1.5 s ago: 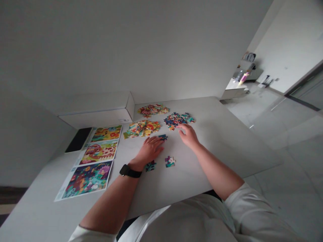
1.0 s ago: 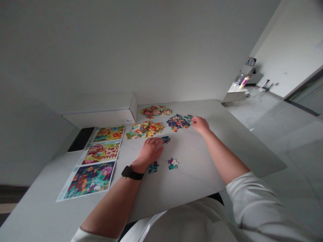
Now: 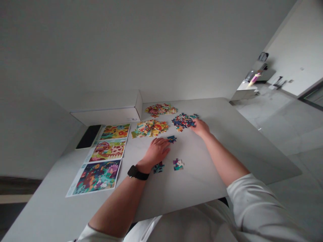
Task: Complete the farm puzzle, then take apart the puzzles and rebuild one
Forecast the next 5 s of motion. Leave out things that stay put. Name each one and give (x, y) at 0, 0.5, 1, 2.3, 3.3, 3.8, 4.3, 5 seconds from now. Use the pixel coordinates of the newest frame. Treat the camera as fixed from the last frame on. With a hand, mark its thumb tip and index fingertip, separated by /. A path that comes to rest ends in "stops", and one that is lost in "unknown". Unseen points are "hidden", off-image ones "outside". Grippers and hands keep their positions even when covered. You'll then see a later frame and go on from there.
purple puzzle piece with white flower: (178, 164) (178, 164) (178, 164) (179, 167) (181, 173) stops
teal puzzle piece with leaf pattern: (158, 168) (158, 168) (158, 168) (160, 175) stops
orange puzzle piece: hidden (193, 128) (193, 128) (179, 130) stops
left hand: (168, 149)/(172, 144) (168, 149)/(171, 144) (173, 157)/(174, 143) (176, 160)/(174, 147) (175, 156)/(174, 145) (174, 155)/(174, 144) stops
right hand: (190, 127)/(191, 122) (197, 127)/(196, 126) (195, 126)/(195, 127) (186, 132)/(179, 131) (183, 133)/(179, 130) (192, 127)/(190, 123) (189, 128)/(188, 122) (189, 129)/(187, 127)

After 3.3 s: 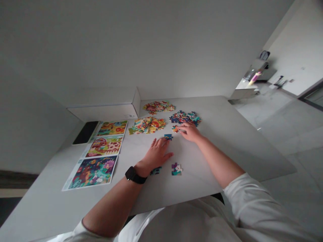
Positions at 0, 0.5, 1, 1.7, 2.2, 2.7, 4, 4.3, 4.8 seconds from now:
dark purple puzzle piece with red patch: hidden hidden hidden hidden hidden hidden (192, 121) (189, 123) (172, 121)
left hand: (171, 153)/(171, 142) (170, 152)/(171, 141) (170, 153)/(171, 141) (169, 151)/(169, 141) (169, 151)/(170, 142) (169, 151)/(170, 142) (168, 152)/(170, 142) (170, 152)/(171, 142) (167, 139)/(167, 141)
right hand: (181, 130)/(176, 127) (190, 125)/(187, 121) (187, 125)/(186, 120) (187, 126)/(184, 125) (186, 127)/(185, 121) (189, 125)/(186, 119) (191, 121)/(190, 119) (187, 124)/(187, 122) (176, 120)/(173, 120)

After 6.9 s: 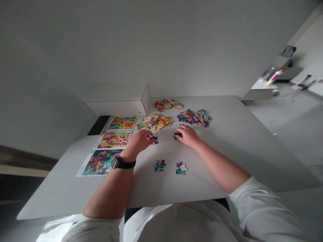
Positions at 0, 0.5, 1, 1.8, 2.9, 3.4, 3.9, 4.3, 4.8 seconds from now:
dark navy puzzle piece: hidden hidden (197, 121) (181, 117) (156, 128) (157, 134) stops
left hand: (152, 140)/(152, 137) (156, 139)/(155, 136) (154, 133)/(156, 131) (152, 129)/(153, 129) (154, 130)/(153, 125) (153, 135)/(155, 130) (153, 136)/(157, 134) stops
right hand: (176, 135)/(175, 133) (175, 137)/(174, 135) (194, 121)/(193, 120) (185, 116)/(183, 116) (168, 135)/(162, 131) (164, 145)/(160, 145) (163, 150)/(158, 149) stops

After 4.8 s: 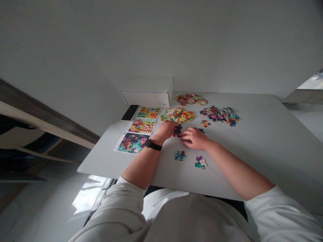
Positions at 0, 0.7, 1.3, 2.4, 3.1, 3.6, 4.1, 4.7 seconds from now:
left hand: (174, 128)/(179, 127) (177, 132)/(178, 130) (177, 136)/(178, 130) (180, 127)/(179, 124) (180, 126)/(179, 124) stops
right hand: (183, 143)/(179, 140) (184, 143)/(179, 140) (184, 142)/(179, 140) (206, 112)/(204, 106) (237, 114)/(237, 113) (220, 119)/(221, 115) (221, 118)/(221, 117) (213, 115)/(214, 114)

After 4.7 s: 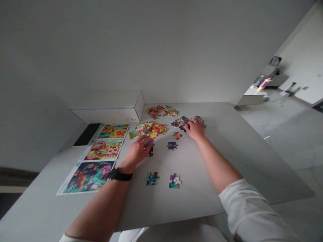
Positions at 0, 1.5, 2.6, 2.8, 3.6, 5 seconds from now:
right hand: (184, 126)/(186, 124) (192, 127)/(190, 125) (194, 124)/(196, 121) (195, 124)/(198, 121) (195, 124)/(195, 121) (202, 126)/(197, 124)

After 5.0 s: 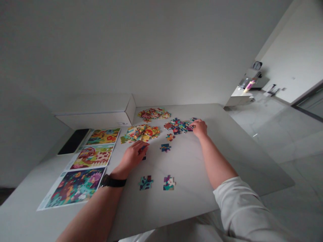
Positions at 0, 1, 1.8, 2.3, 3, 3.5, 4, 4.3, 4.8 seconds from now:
purple and pink puzzle piece: hidden hidden hidden hidden hidden (192, 131) (193, 129) (192, 129) (173, 150)
left hand: (147, 147)/(149, 146) (148, 147)/(149, 146) (147, 146)/(148, 146) (147, 148)/(147, 146) (147, 147)/(148, 146) (148, 146)/(149, 145) (142, 144)/(145, 143) (142, 144)/(145, 141) (168, 154)/(165, 154)
right hand: (194, 127)/(190, 125) (196, 127)/(191, 124) (207, 131)/(201, 127) (206, 131)/(205, 130) (208, 131)/(208, 129) (191, 133)/(189, 130) (191, 133)/(191, 130) (188, 130)/(191, 125) (172, 148)/(173, 141)

